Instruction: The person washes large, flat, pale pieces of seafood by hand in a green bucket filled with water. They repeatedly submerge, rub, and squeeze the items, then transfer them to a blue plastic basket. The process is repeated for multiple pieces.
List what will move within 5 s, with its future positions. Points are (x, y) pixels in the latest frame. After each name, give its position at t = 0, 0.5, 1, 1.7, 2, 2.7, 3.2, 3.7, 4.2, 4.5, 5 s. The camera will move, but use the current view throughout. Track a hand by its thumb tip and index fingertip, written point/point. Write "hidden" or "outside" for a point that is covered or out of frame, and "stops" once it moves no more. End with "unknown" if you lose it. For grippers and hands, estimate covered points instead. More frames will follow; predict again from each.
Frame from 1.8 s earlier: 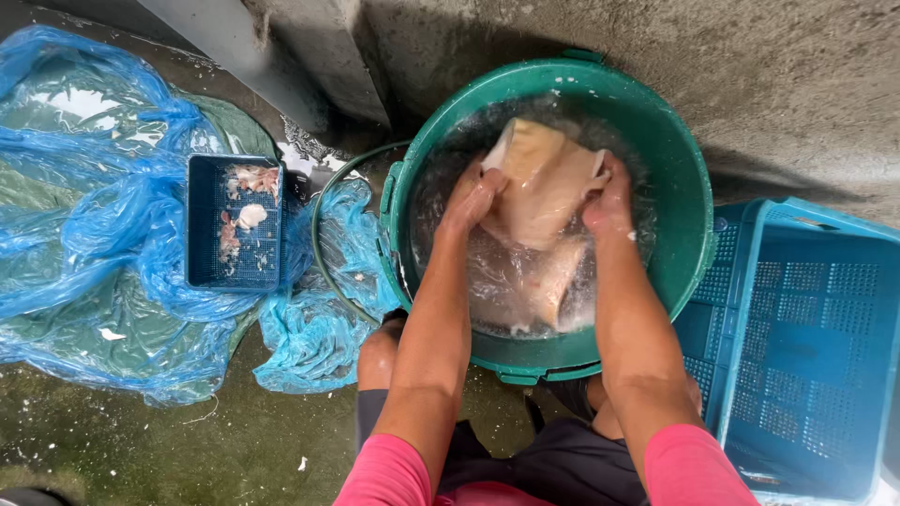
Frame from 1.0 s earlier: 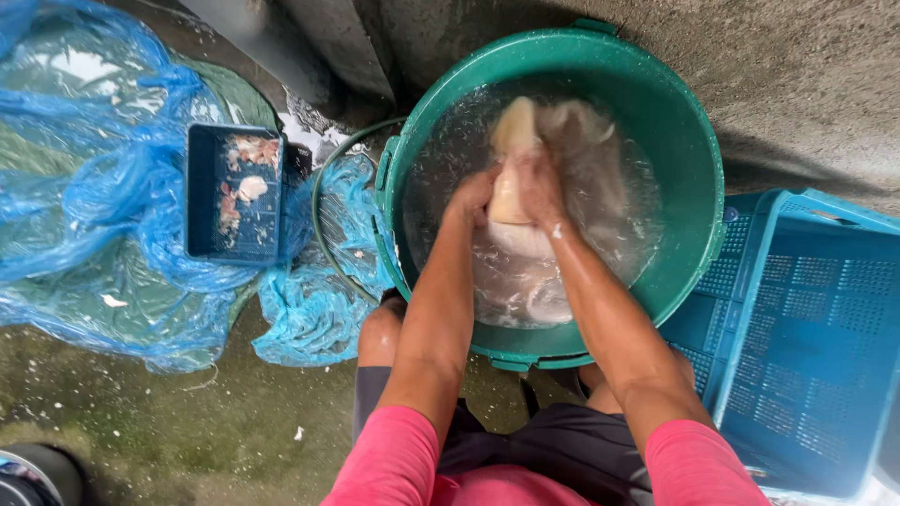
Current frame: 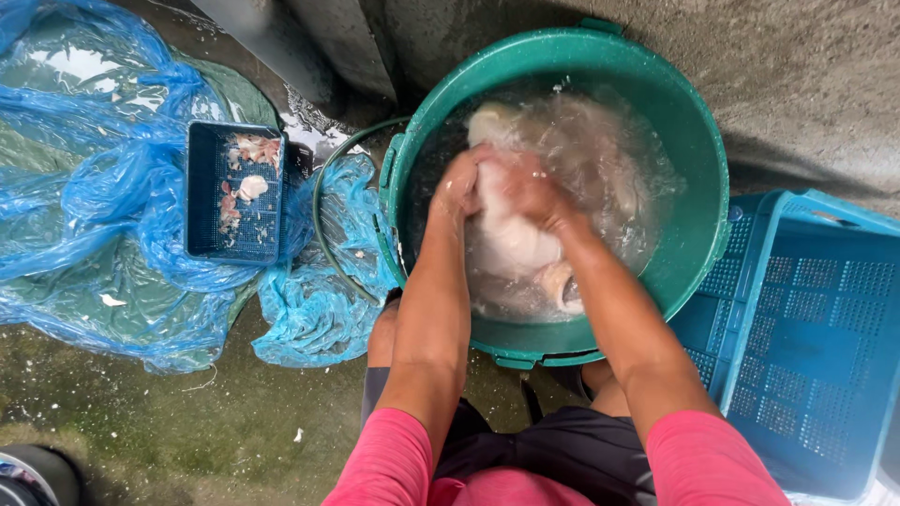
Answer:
pale skin slab with faint red stamp: (509, 204) (522, 209) (518, 185) (533, 182) (530, 195) (542, 200) (552, 157) (527, 176) (540, 232) (561, 155) (474, 203)
left hand: (491, 142)/(508, 156) (490, 144)/(524, 152) (491, 153)/(519, 155) (487, 133)/(511, 132) (500, 166)/(509, 169) (502, 175)/(499, 175) (522, 137)/(509, 107) (518, 149)/(518, 131) (513, 174)/(512, 179) (520, 143)/(494, 143) (463, 156)/(499, 152)
right hand: (503, 184)/(504, 168) (515, 179)/(517, 158) (476, 198)/(501, 149) (585, 147)/(578, 149) (526, 160)/(559, 128) (571, 150)/(572, 152) (611, 141)/(631, 144) (521, 177)/(523, 150) (551, 160)/(553, 155) (567, 131)/(571, 121) (488, 195)/(489, 156)

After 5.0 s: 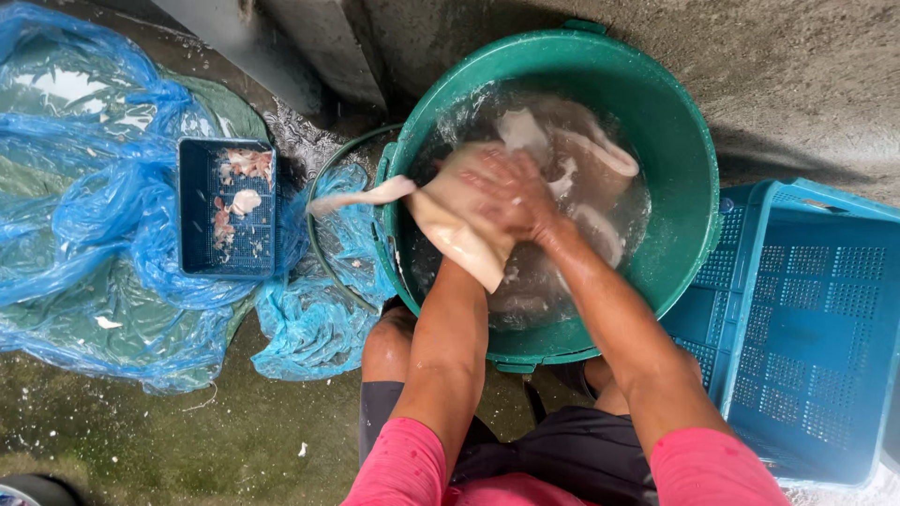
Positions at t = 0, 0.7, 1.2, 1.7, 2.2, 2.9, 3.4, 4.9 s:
pale skin slab with faint red stamp: (464, 211) (503, 200) (547, 212) (600, 172) (564, 220) (683, 210) (844, 295) (739, 303)
large blue plastic basket: (790, 330) (790, 330) (790, 330) (790, 330) (790, 330) (790, 330) (790, 330) (728, 394)
left hand: (451, 163)/(487, 157) (452, 155)/(486, 160) (482, 149)/(512, 154) (456, 182)/(509, 155) (516, 211)/(519, 191) (561, 220)/(584, 159) (739, 308)/(759, 237) (736, 359)/(724, 351)
right hand: (478, 203)/(477, 164) (503, 243)/(529, 202) (570, 229)/(575, 217) (725, 133)/(765, 103) (592, 183)/(621, 168) (863, 170)/(850, 157) outside (803, 347)/(812, 343)

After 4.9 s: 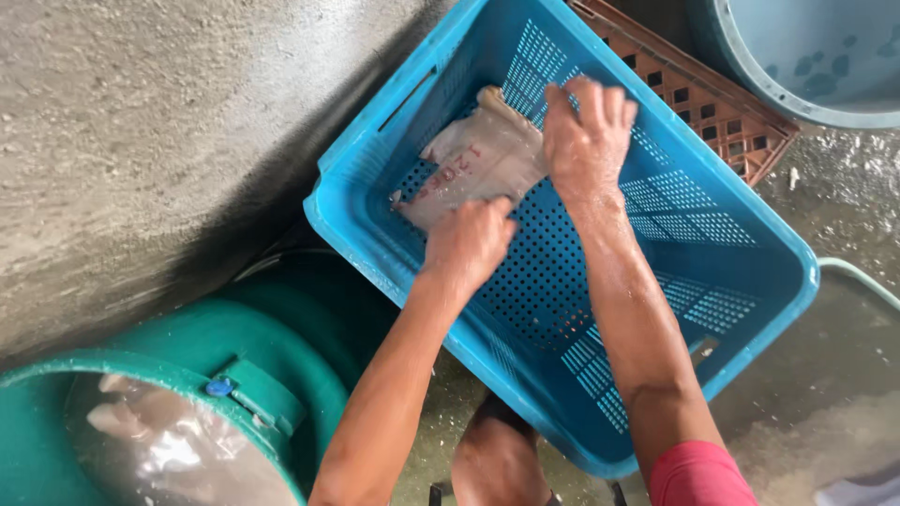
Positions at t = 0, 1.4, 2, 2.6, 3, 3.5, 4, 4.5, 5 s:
squarish pale skin slab: (148, 422) (148, 422) (148, 422) (169, 368) outside (194, 365) (225, 389) (240, 358) (120, 459)
large blue plastic basket: (562, 232) (536, 202) stops
left hand: (509, 225)/(500, 220) (498, 251)/(481, 228) outside (190, 475)/(172, 453) (133, 483)/(177, 417) (246, 382)/(269, 372) (247, 397)/(269, 393) (302, 419)/(301, 402) (125, 481)/(124, 461)
right hand: (556, 109)/(556, 95) (524, 149)/(531, 114) outside (223, 348)/(189, 333) outside/(40, 502) (226, 351)/(203, 329) (190, 356)/(185, 327) (226, 310)/(229, 285) (193, 441)/(168, 405)

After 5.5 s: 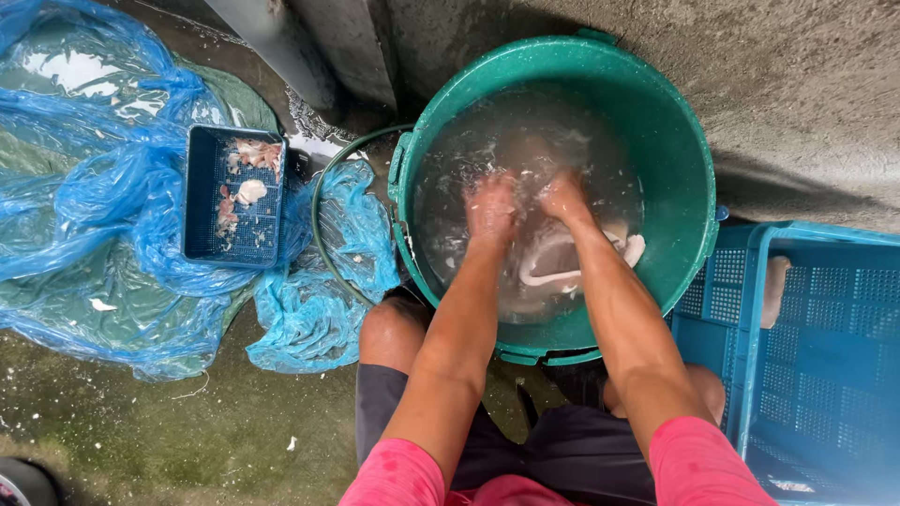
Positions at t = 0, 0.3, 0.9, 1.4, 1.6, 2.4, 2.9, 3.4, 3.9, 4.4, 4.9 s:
squarish pale skin slab: (527, 176) (553, 152) (536, 188) (515, 175) (510, 182) (521, 195) (762, 160) (754, 179) outside (856, 375) (728, 379)
left hand: (512, 183)/(499, 175) (495, 143)/(517, 141) (508, 183)/(511, 191) (475, 179)/(478, 187) (494, 202)/(486, 210) (494, 204)/(483, 202) (617, 192)/(600, 155) (661, 201)/(660, 194) (768, 266)/(758, 250) (769, 379)/(753, 377) (679, 391)/(669, 392)
right hand: (537, 186)/(549, 173) (573, 149)/(582, 120) (559, 161)/(561, 153) (568, 191)/(575, 181) (561, 179)/(573, 166) (565, 180)/(576, 169) (774, 168)/(817, 147) (875, 210)/outside outside outside (754, 390)/(756, 397)

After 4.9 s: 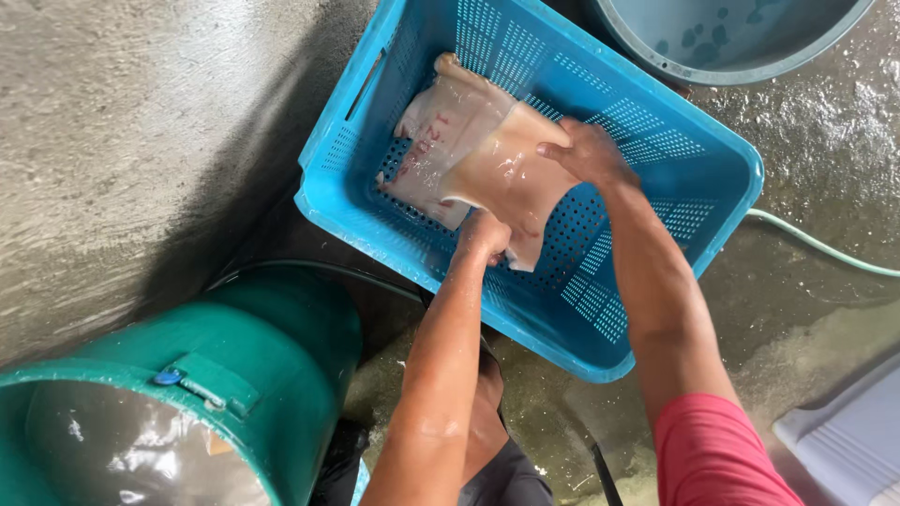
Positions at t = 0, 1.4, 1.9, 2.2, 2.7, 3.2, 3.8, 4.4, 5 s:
yellowish skin slab stamped 12055: (177, 455) (177, 455) (177, 455) (228, 351) (102, 493) (221, 385) (193, 427) (258, 351) (114, 482)
left hand: (502, 233)/(503, 237) (199, 417)/outside outside outside outside/(141, 471) (210, 389)/(220, 374) (158, 426)/(172, 402) (252, 375)/(254, 363) outside
right hand: (541, 153)/(560, 138) (212, 365)/(86, 371) outside (259, 419)/(229, 390) outside (200, 449)/(143, 443) outside/(99, 481) (246, 403)/(253, 366) outside/(88, 490)

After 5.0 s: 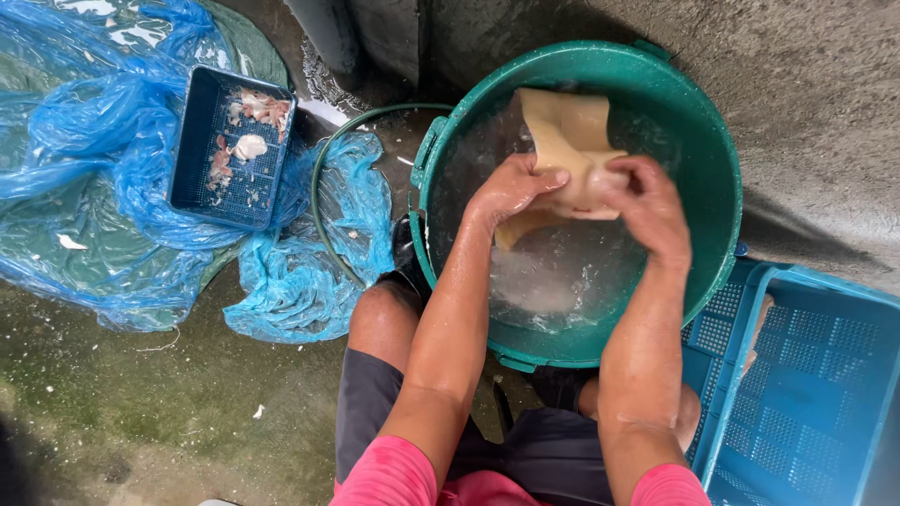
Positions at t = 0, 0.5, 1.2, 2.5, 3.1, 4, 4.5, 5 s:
yellowish skin slab stamped 12055: (562, 162) (549, 161) (635, 204) (535, 200) (631, 205) outside (894, 429) (742, 376)
left hand: (565, 176)/(568, 173) (514, 202)/(515, 200) (543, 148)/(563, 141) (499, 187)/(499, 193) (584, 204)/(591, 205) (807, 333)/(786, 290) (821, 402)/(823, 354) (702, 363)/(737, 328)
right hand: (599, 191)/(608, 162) (532, 190)/(537, 177) (707, 163)/(679, 144) (572, 182)/(570, 178) (686, 173)/(704, 162) outside outside (760, 384)/(775, 389)

